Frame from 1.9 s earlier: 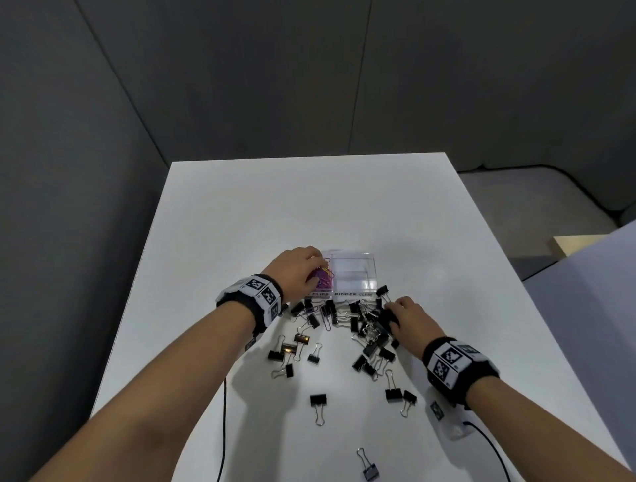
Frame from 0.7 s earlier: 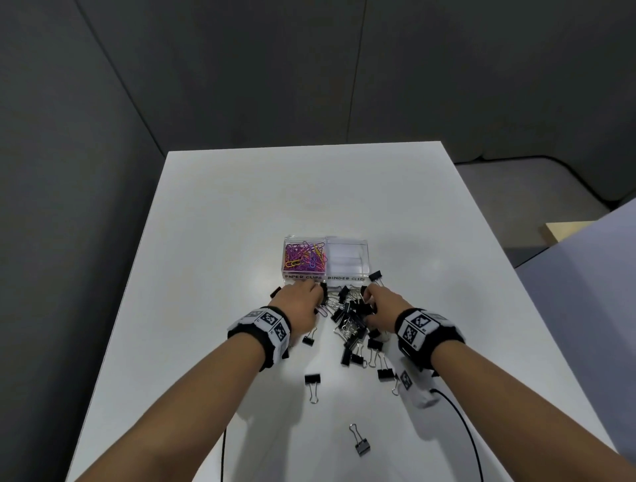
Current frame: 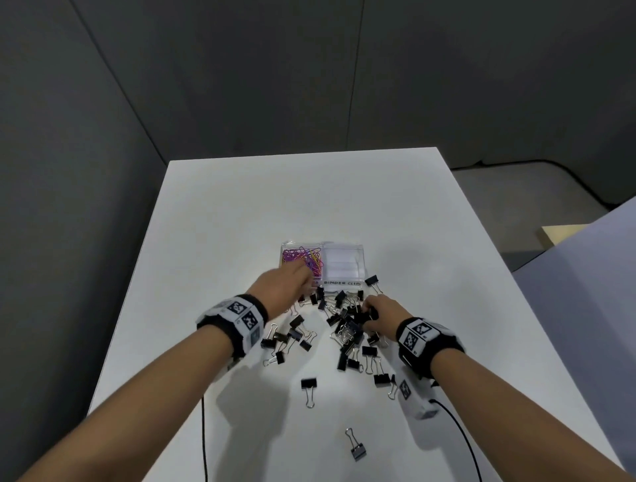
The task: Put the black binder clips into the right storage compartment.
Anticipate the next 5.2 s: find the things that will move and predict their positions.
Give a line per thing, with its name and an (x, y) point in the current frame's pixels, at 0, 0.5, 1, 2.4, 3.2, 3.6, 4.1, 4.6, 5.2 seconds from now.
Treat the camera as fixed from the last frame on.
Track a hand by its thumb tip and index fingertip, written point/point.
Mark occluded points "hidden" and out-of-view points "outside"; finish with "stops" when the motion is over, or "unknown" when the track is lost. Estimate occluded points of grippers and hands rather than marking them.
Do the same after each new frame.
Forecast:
left hand: (312, 277)/(309, 278) (308, 261)/(314, 248) (293, 304)/(279, 286) (325, 275)/(336, 267) (337, 331)/(344, 305) (346, 346)/(344, 317) (320, 341)/(329, 306) (321, 328)/(315, 318) (322, 334)/(335, 313)
right hand: (366, 326)/(365, 312) (368, 326)/(366, 313) (377, 323)/(371, 313) (347, 255)/(339, 244) (383, 305)/(371, 295) (356, 259)/(351, 262) (335, 262)/(334, 263) (338, 262)/(339, 266) (337, 269)/(340, 267)

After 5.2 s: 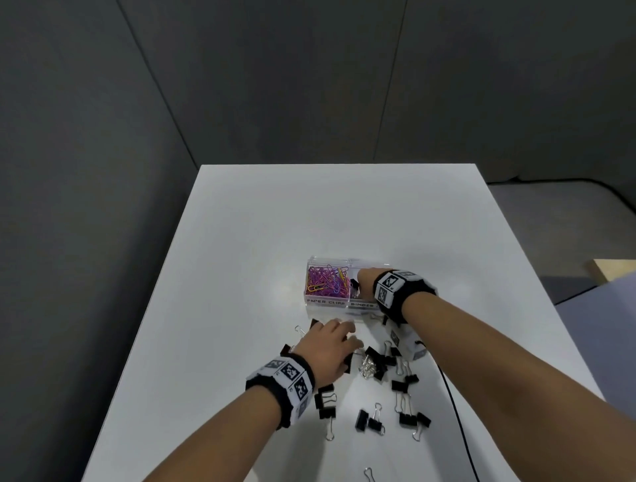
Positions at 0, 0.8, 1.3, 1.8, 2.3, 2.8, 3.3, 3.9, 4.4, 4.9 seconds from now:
black binder clip: hidden hidden hidden hidden hidden hidden hidden (322, 364) (325, 366) (343, 316)
left hand: (343, 359)/(358, 337) (346, 352)/(343, 338) (331, 344)/(346, 339) (317, 352)/(316, 310) (334, 359)/(325, 341) (321, 344)/(322, 343) (304, 355)/(306, 352) (314, 352)/(317, 356) (330, 373)/(330, 361) (346, 321)/(353, 317)
right hand: (363, 289)/(367, 288) (371, 294)/(372, 293) (370, 293)/(370, 288) (376, 278)/(381, 273) (335, 262)/(335, 265) (405, 390)/(395, 341) (387, 381)/(382, 338) (394, 357)/(385, 340) (391, 365)/(382, 355) (398, 289)/(389, 287)

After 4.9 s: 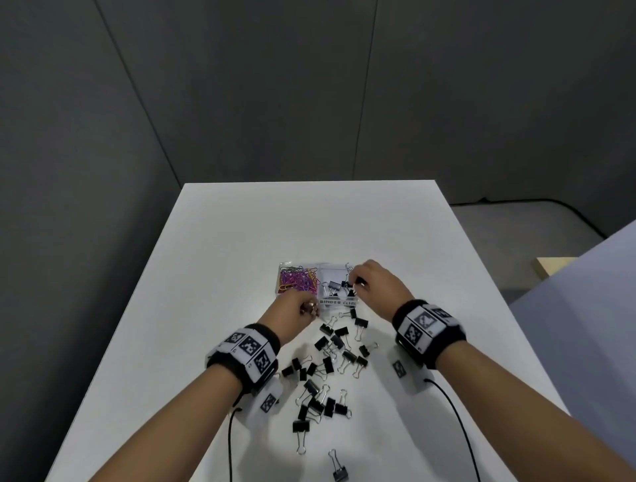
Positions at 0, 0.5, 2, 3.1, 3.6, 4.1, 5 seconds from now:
black binder clip: (353, 313) (353, 313) (353, 313) (360, 330) (343, 268) hidden hidden
black binder clip: hidden hidden (320, 354) (324, 350) (312, 341) hidden hidden
left hand: (311, 311)/(318, 308) (334, 278)/(348, 271) (307, 331)/(310, 329) (325, 354)/(319, 341) (318, 342)/(313, 336) (328, 283)/(330, 276) (319, 345)/(323, 327)
right hand: (357, 280)/(349, 280) (376, 315)/(369, 301) (367, 334)/(360, 336) (361, 331)/(365, 329) (343, 269)/(340, 265) (351, 315)/(341, 304) (357, 353)/(347, 347)

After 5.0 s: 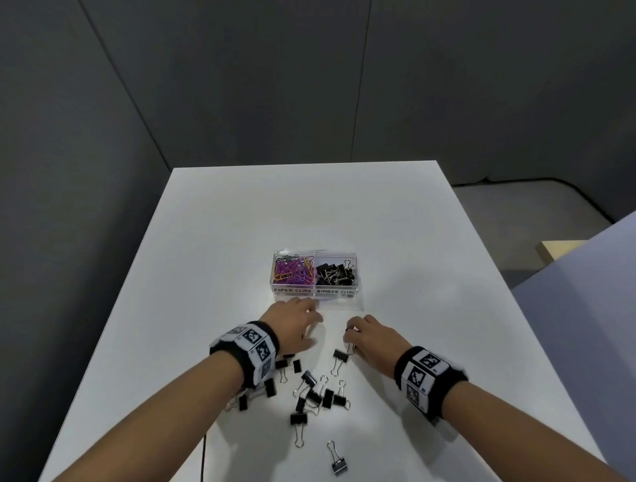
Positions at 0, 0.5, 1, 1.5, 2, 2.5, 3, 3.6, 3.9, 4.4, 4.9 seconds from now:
black binder clip: (338, 463) (338, 463) (338, 463) (338, 463) (338, 463) (338, 463) (328, 440) hidden hidden hidden hidden
black binder clip: hidden hidden hidden hidden hidden hidden hidden (358, 378) (359, 378) (356, 369) (352, 279)
left hand: (318, 336)/(322, 317) (295, 336)/(301, 330) (257, 343)/(252, 342) (256, 411)/(258, 352) (285, 374)/(282, 355) (264, 370)/(274, 372) (282, 424)/(271, 406) (272, 376)/(280, 376) (290, 382)/(289, 373) (290, 377)/(286, 369) (298, 332)/(294, 337)
right hand: (357, 343)/(347, 337) (356, 344)/(352, 329) (368, 349)/(365, 345) (349, 371)/(330, 346) (348, 363)/(350, 362) (350, 381)/(345, 377) (326, 448)/(325, 425) (372, 360)/(371, 362) (362, 367)/(370, 364) (354, 367)/(358, 359) (347, 277)/(349, 284)

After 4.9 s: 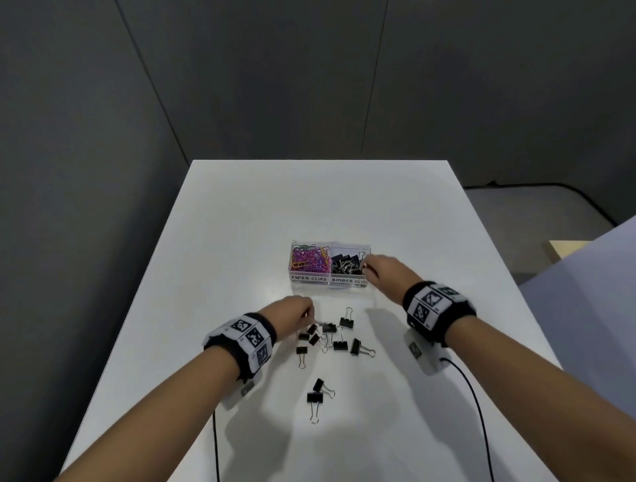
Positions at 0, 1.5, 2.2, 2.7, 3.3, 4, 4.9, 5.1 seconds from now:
black binder clip: (329, 328) (329, 328) (329, 328) (329, 328) (342, 324) (357, 323) hidden hidden
black binder clip: (356, 347) (355, 335) (360, 332) hidden hidden hidden hidden hidden
left hand: (314, 315)/(311, 320) (328, 339)/(334, 313) (312, 337)/(315, 321) (295, 318)/(312, 299) (307, 340)/(306, 321) (307, 321)/(311, 320) (308, 325)/(318, 325) (327, 334)/(326, 324)
right hand: (363, 265)/(364, 273) (363, 337)/(344, 311) (365, 332)/(360, 321) (367, 326)/(366, 322) (351, 324)/(338, 317) (362, 323)/(357, 318) (352, 336)/(346, 325) (353, 354)/(345, 335)

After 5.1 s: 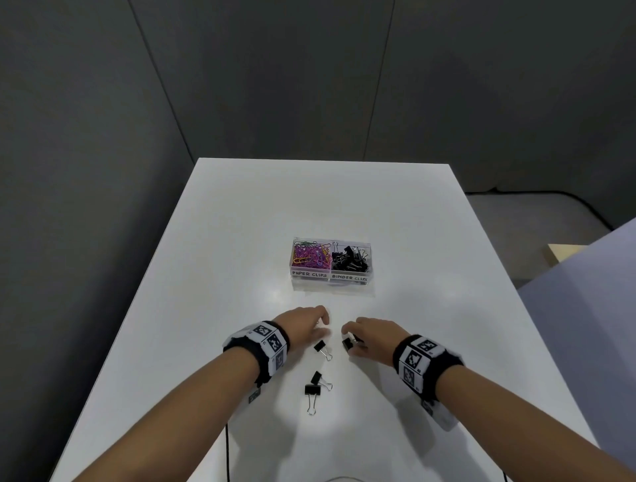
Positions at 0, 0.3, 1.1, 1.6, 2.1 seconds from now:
black binder clip: (313, 392) (313, 392) (313, 392) (315, 356) hidden
black binder clip: (317, 378) (317, 378) (316, 380) (342, 363) (362, 294)
left hand: (325, 327)/(325, 319) (325, 352)/(323, 339) (298, 352)/(299, 352) (316, 353)/(314, 344) (322, 325)/(318, 325)
right hand: (350, 348)/(343, 329) (351, 350)/(351, 337) (321, 384)/(309, 367) (340, 361)/(340, 354) (360, 293)/(355, 292)

